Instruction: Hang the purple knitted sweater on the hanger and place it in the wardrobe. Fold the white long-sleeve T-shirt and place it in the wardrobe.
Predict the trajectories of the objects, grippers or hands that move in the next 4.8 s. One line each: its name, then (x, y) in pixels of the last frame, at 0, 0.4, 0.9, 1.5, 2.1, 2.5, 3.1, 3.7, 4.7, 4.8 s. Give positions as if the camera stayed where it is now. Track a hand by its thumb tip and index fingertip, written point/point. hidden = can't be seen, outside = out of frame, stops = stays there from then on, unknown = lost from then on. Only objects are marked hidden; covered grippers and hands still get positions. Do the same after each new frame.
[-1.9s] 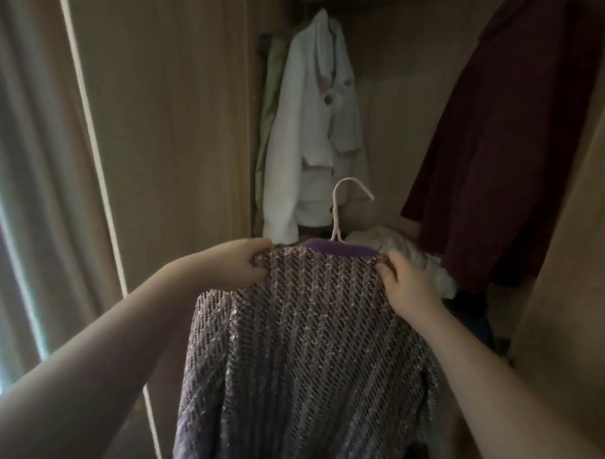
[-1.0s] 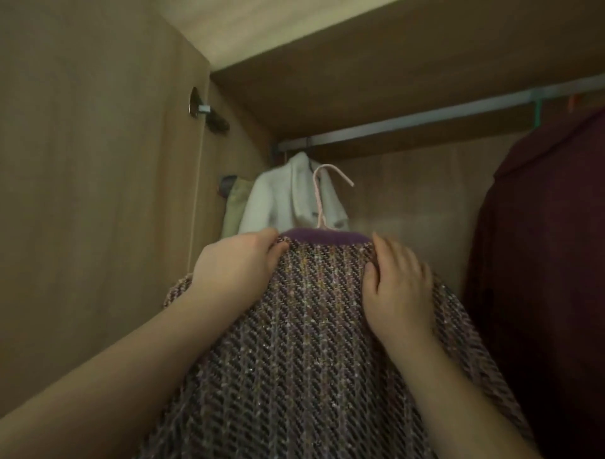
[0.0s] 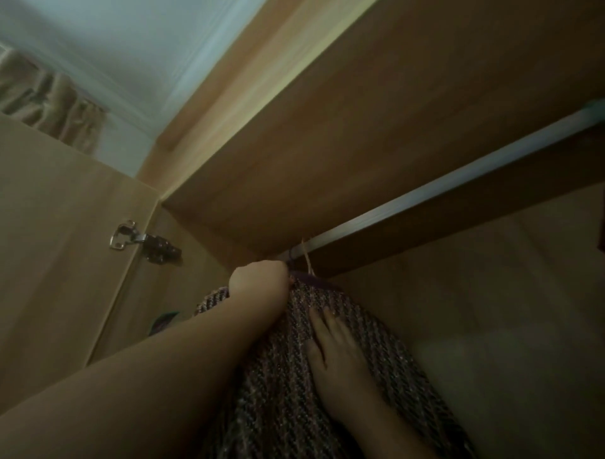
purple knitted sweater with pink hanger: (302, 393) (307, 448) outside outside hidden hidden hidden hidden hidden hidden
left hand: (285, 272)/(281, 282) (297, 346)/(306, 308) outside unknown
right hand: (307, 338)/(312, 304) (321, 401)/(323, 361) outside unknown

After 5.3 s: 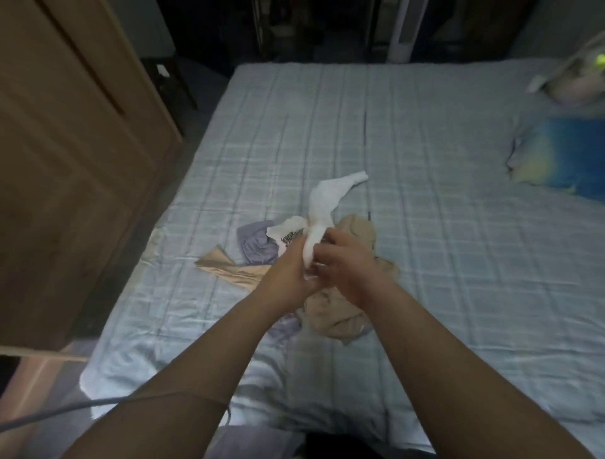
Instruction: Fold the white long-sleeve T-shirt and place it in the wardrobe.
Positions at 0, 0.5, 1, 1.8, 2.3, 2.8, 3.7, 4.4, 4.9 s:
white long-sleeve T-shirt: (317, 218) (298, 321) (319, 427) outside outside outside outside hidden outside
left hand: (336, 278)/(329, 238) (266, 259)/(281, 253) (311, 218)/(385, 188) outside outside outside outside outside outside
right hand: (315, 258)/(305, 248) (356, 326)/(340, 283) (395, 330)/(378, 285) outside unknown

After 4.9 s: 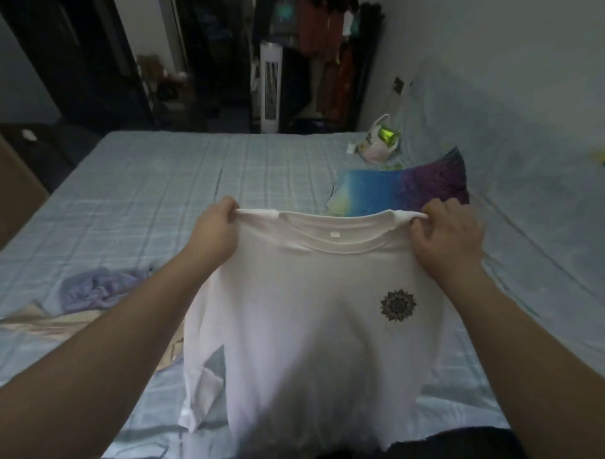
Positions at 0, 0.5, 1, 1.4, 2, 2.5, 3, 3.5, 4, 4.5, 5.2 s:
white long-sleeve T-shirt: (326, 336) (333, 303) (314, 310) (313, 313) (313, 313) (313, 313) (308, 313) (321, 303) (329, 299) (338, 294) (337, 296)
left hand: (227, 219)/(235, 218) (279, 222)/(274, 225) (271, 245)/(267, 245) (291, 255)/(287, 246) (301, 288)/(297, 277) (302, 357)/(301, 341) (335, 330)/(334, 319) (407, 325)/(399, 321) (432, 302)/(431, 299) (443, 297)/(444, 293) (448, 308)/(447, 295)
right hand: (418, 221)/(430, 221) (370, 221)/(374, 225) (336, 241)/(339, 241) (331, 252)/(333, 243) (331, 287)/(332, 274) (332, 353)/(331, 335) (393, 332)/(396, 324) (410, 316)/(412, 313) (449, 311)/(442, 309) (461, 304)/(457, 304) (490, 302)/(497, 299)

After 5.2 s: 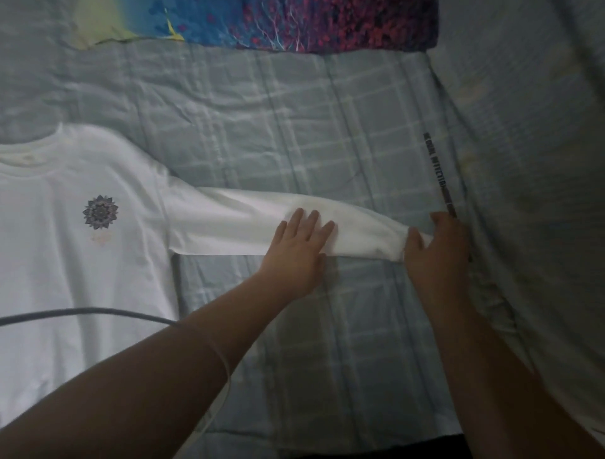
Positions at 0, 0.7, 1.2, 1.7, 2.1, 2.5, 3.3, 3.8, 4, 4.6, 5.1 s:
white long-sleeve T-shirt: (47, 289) (92, 252) (85, 267) (73, 275) (34, 300) (78, 298) (99, 274) (106, 274) (106, 274) outside outside
left hand: (320, 255)/(328, 221) (350, 209)/(344, 207) (355, 218)/(358, 202) (330, 195)/(351, 216) (134, 209)/(147, 200) outside outside outside outside outside outside
right hand: (413, 233)/(435, 219) (440, 239)/(450, 235) (434, 252)/(456, 228) (367, 229)/(359, 214) (150, 222)/(162, 183) outside outside outside outside outside outside

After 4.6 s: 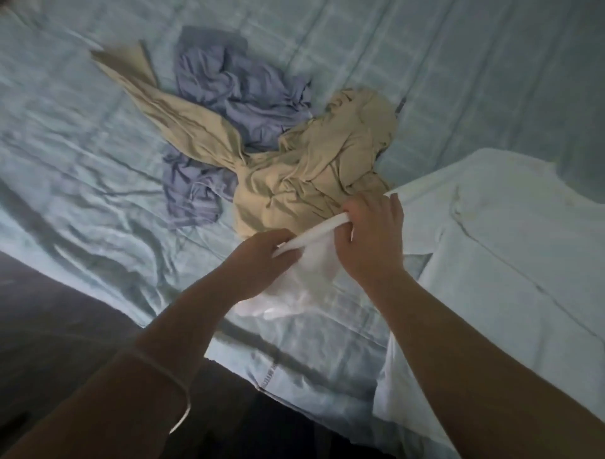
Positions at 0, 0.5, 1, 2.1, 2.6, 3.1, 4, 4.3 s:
white long-sleeve T-shirt: (515, 326) (484, 288) (467, 280) (535, 316) (515, 312) stops
left hand: (300, 250)/(299, 255) (218, 260)/(220, 248) (218, 260)/(221, 258) (538, 259)/(535, 227) outside (591, 316)/(597, 290) (506, 366)/(508, 336) (400, 396)/(410, 366)
right hand: (350, 224)/(347, 212) (300, 202)/(302, 176) (282, 255)/(281, 222) (582, 241)/(568, 240) outside outside (546, 417)/(561, 392) outside

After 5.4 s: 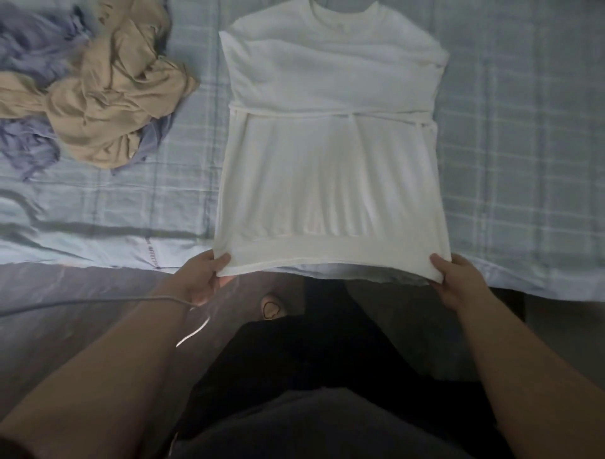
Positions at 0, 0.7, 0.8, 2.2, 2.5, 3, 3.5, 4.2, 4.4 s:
white long-sleeve T-shirt: (333, 137) (337, 110) (341, 93) (333, 63) (334, 73) (332, 81) (332, 81) (332, 81) (331, 86)
left hand: (229, 256)/(235, 252) (197, 187)/(200, 175) (199, 154)/(204, 148) outside (258, 16)/outside (320, 40)/(325, 22) (326, 54)/(322, 31) (424, 56)/(421, 48) (459, 65)/(432, 58)
right hand: (430, 256)/(431, 256) (474, 199)/(472, 176) (486, 164)/(480, 152) outside/(430, 4) outside/(420, 13) (350, 38)/(349, 24) (343, 57)/(348, 34) (438, 120)/(452, 110) (434, 121)/(442, 126)

